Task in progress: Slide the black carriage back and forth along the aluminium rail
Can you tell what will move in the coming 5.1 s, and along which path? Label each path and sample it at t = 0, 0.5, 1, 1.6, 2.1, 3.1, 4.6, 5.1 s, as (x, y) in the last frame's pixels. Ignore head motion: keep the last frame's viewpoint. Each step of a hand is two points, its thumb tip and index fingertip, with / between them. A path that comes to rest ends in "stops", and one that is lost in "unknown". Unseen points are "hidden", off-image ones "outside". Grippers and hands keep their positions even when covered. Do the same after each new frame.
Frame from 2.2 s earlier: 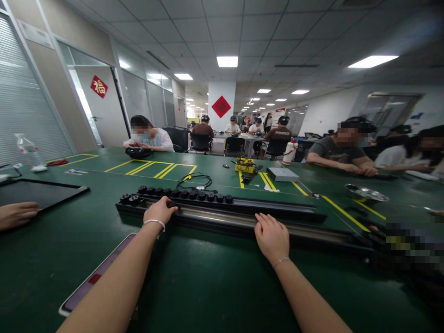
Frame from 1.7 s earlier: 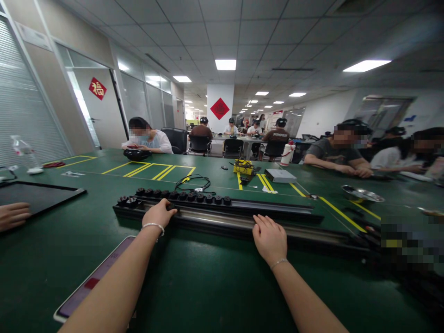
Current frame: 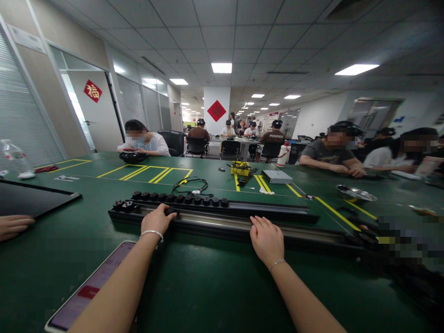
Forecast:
black wheeled carriage: (170, 212) (171, 212) (174, 213) (177, 214) (178, 214) (183, 215) (186, 215) (187, 215)
left hand: (175, 213)/(168, 210) (175, 213)/(169, 210) (176, 214)/(171, 208) (174, 215)/(171, 208) (176, 215)/(173, 208) (181, 216)/(178, 209) (184, 220)/(183, 214) (186, 223)/(184, 214)

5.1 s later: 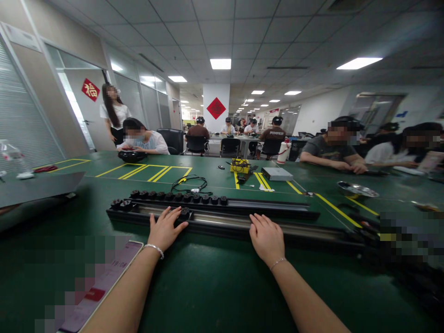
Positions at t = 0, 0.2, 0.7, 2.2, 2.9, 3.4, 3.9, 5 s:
black wheeled carriage: (186, 214) (187, 214) (190, 215) (195, 215) (196, 215) (198, 215) stops
left hand: (185, 222)/(183, 212) (185, 224)/(184, 213) (187, 227)/(187, 212) (188, 230)/(192, 213) (190, 230)/(194, 213) (191, 231)/(196, 214) stops

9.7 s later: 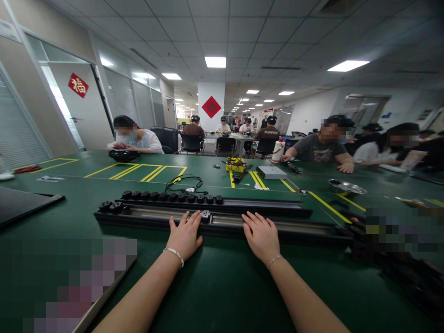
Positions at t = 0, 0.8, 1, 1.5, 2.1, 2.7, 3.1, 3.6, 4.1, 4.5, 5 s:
black wheeled carriage: (206, 216) (207, 217) (208, 217) (208, 217) (209, 217) (210, 216) (213, 217) (214, 217) (215, 217) stops
left hand: (199, 235)/(202, 214) (201, 235)/(204, 214) (201, 235)/(204, 215) (202, 235)/(205, 215) (204, 237)/(206, 215) (205, 236)/(207, 216) (206, 236)/(210, 217) (206, 235)/(212, 218) stops

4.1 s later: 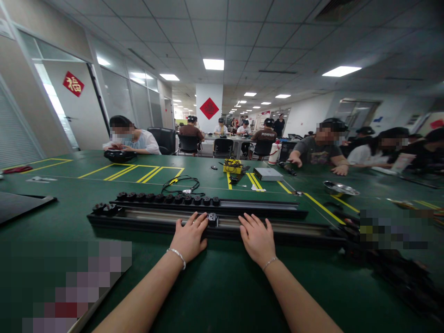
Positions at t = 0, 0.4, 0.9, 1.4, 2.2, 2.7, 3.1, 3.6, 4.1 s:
black wheeled carriage: (212, 219) (214, 219) (215, 219) (218, 219) (220, 219) (220, 219) (222, 220) (227, 220) (228, 221)
right hand: (243, 226)/(238, 217) (243, 226)/(239, 217) (242, 226)/(238, 218) (240, 228)/(236, 218) (230, 235)/(224, 224) (227, 237)/(224, 226) (227, 237)/(225, 226) (228, 235)/(227, 227) (229, 234)/(225, 220)

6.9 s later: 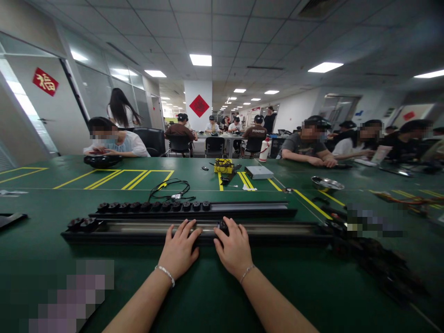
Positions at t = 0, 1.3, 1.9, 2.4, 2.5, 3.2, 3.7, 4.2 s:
left hand: (195, 246)/(203, 231) (214, 235)/(214, 223) (214, 236)/(216, 224) (214, 235)/(216, 224) (215, 235)/(218, 224) (216, 234)/(220, 224) (215, 234)/(217, 223) (214, 235)/(214, 222)
right hand: (216, 240)/(214, 230) (222, 230)/(223, 223) (223, 231)/(224, 222) (225, 230)/(224, 223) (225, 230)/(224, 224) stops

